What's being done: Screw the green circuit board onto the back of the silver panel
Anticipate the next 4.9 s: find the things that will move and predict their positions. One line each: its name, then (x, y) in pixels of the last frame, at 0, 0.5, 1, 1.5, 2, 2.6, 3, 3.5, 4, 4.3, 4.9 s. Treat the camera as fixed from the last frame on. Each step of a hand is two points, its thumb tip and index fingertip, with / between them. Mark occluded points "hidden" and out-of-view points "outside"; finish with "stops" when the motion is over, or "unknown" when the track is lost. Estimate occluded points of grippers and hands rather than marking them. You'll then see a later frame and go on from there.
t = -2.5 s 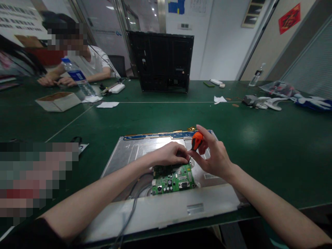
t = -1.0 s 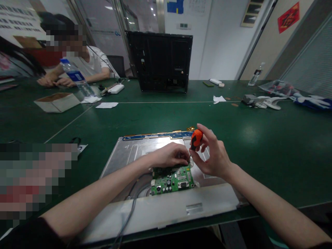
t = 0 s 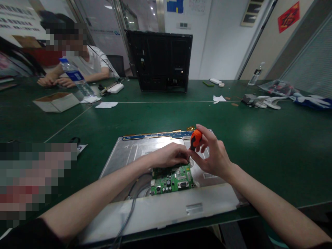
orange and black screwdriver: (195, 141) (196, 141) (196, 142) (199, 141) (198, 141) (200, 139) (217, 129) (233, 145) (224, 149) stops
left hand: (187, 163)/(187, 164) (187, 162)/(186, 163) (186, 163)/(187, 163) (184, 155)/(184, 155) (153, 154)/(151, 152) (154, 154)/(153, 155) (162, 167)/(164, 172) (181, 191)/(192, 195) (191, 184)/(198, 183) (190, 184)/(199, 185) (189, 199)/(197, 195)
right hand: (191, 151)/(197, 127) (190, 151)/(197, 127) (192, 151)/(198, 128) (194, 150)/(204, 127) (193, 149)/(204, 127) (194, 148)/(205, 125) (206, 142)/(226, 111) (220, 155)/(245, 128) (214, 158)/(234, 134) (213, 158)/(233, 136) (213, 161)/(232, 138)

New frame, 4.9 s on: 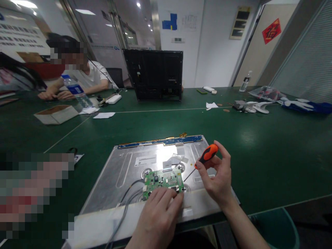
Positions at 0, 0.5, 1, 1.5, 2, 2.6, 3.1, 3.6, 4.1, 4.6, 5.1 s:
orange and black screwdriver: (206, 156) (203, 160) (204, 162) (206, 162) (204, 163) (199, 169) (190, 168) stops
left hand: (178, 202)/(186, 198) (185, 215)/(186, 197) (182, 227)/(182, 198) (181, 228)/(183, 196) (180, 226)/(183, 196) stops
right hand: (198, 164)/(213, 143) (194, 168)/(211, 146) (195, 169)/(213, 148) (196, 170)/(215, 149) (195, 170)/(212, 150) (191, 177)/(207, 157) (185, 177)/(196, 156) (186, 178)/(199, 160) (186, 179)/(200, 161) (186, 178)/(198, 159) (184, 179)/(196, 160)

